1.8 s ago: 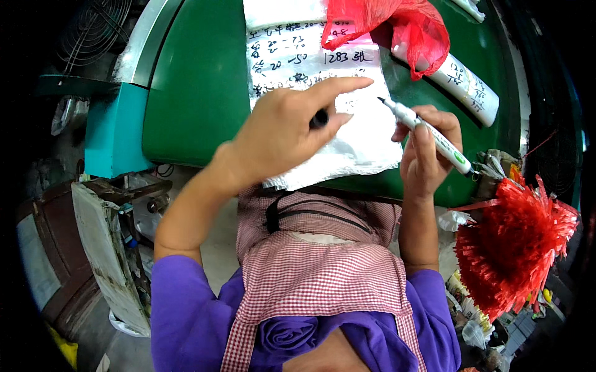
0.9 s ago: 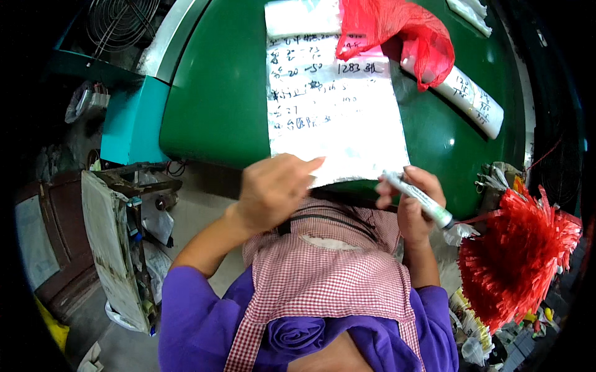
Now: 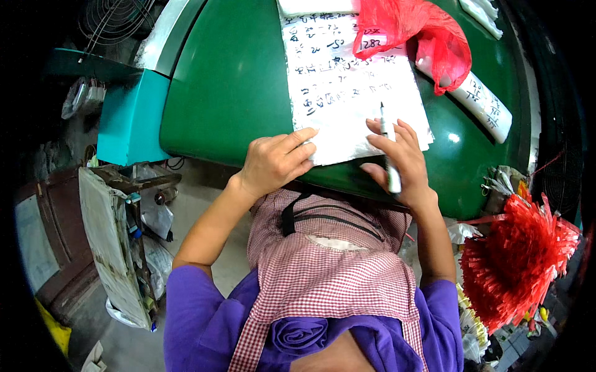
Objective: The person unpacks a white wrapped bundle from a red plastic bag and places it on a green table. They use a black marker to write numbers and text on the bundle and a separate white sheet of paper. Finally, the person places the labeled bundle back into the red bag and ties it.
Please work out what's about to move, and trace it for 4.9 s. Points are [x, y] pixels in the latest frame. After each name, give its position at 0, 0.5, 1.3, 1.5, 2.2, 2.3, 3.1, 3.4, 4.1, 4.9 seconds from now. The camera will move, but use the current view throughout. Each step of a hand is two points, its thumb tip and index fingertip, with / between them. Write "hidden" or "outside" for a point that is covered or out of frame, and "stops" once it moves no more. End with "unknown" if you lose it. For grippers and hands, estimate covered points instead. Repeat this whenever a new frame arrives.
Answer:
white permanent marker: [389, 149] [355, 145] [350, 146] [349, 146] [360, 147] [359, 145] [365, 145] [373, 143] [378, 139] [382, 139]
right hand: [371, 160]/[370, 134] [335, 139]/[342, 128] [330, 141]/[337, 132] [332, 139]/[340, 132] [341, 138]/[347, 134] [341, 136]/[348, 131] [347, 133]/[353, 129] [356, 134]/[363, 129] [362, 127]/[369, 125] [367, 126]/[374, 125]

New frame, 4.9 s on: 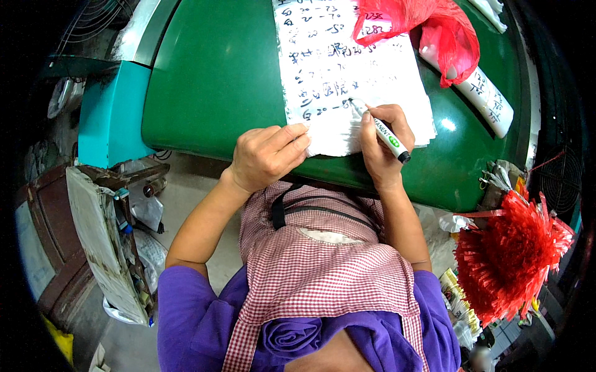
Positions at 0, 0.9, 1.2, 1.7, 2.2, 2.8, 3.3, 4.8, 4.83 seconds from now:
white permanent marker: [382, 130] [403, 150] [388, 191] [374, 200] [376, 200] [364, 221] [335, 205] hidden hidden
black marker cap: hidden hidden [306, 181] hidden hidden [344, 209] [317, 199] hidden hidden
white plastic sheet bundle with handwritten list: [350, 67] [350, 67] [350, 67] [350, 67] [350, 67] [350, 67] [350, 67] [296, 25] [297, 26]
left hand: [298, 148]/[305, 138] [304, 154]/[305, 133] [291, 184]/[333, 124] [351, 182]/[365, 151] [362, 182]/[386, 167] [302, 197]/[317, 185] [307, 197]/[321, 191] unknown
right hand: [367, 116]/[374, 115] [393, 136]/[398, 132] [367, 187]/[379, 175] [367, 217]/[369, 193] [386, 207]/[375, 196] [372, 233]/[370, 226] [343, 217]/[347, 207] [411, 66]/[409, 54] [408, 68]/[407, 57]

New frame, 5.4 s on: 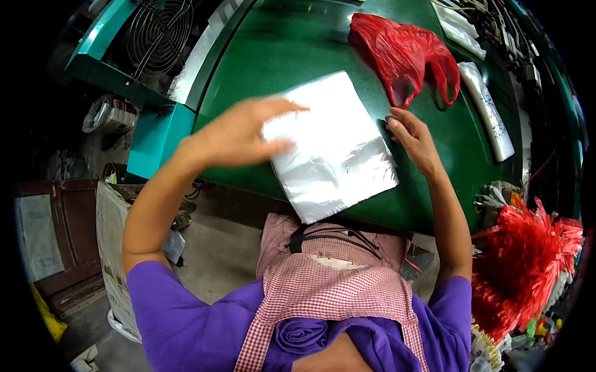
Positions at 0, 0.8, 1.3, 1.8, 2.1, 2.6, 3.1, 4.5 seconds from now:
white plastic sheet bundle with handwritten list: [330, 147] [325, 132] [377, 190] [383, 130] [398, 174] [451, 204] [407, 166] hidden
red plastic bag: [404, 54] [404, 54] [404, 54] [404, 54] [404, 54] [404, 54] [402, 76] [340, 106]
left hand: [286, 147]/[306, 109] [283, 101]/[299, 89] [341, 188]/[373, 138] [372, 159]/[370, 124] [400, 163]/[393, 143] [404, 154]/[418, 107] [368, 83]/[377, 83] [185, 69]/[200, 35]
right hand: [388, 124]/[388, 110] [358, 144]/[352, 131] [414, 182]/[388, 156] [412, 164]/[408, 123] [413, 196]/[414, 154] [468, 193]/[466, 175] [411, 139]/[399, 134] [430, 174]/[440, 157]

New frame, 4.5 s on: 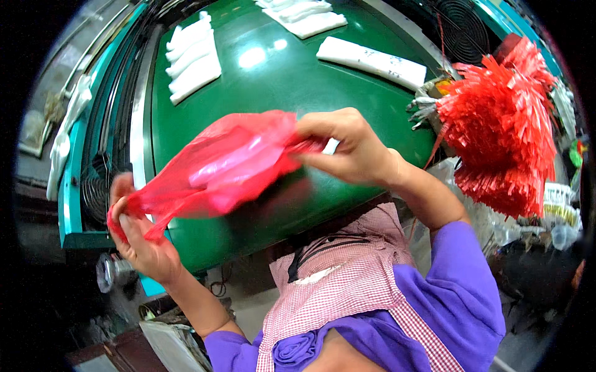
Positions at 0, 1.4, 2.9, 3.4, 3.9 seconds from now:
red plastic bag: [228, 166] [332, 223] [295, 210] [285, 187] [277, 137]
left hand: [126, 216]/[121, 194] [312, 198]/[327, 179] [263, 184]/[270, 161] [210, 165]/[218, 156] [285, 194]/[268, 149]
right hand: [297, 161]/[290, 144] [293, 241]/[281, 240] [291, 199]/[280, 186] [304, 184]/[308, 171] [330, 88]/[331, 66]

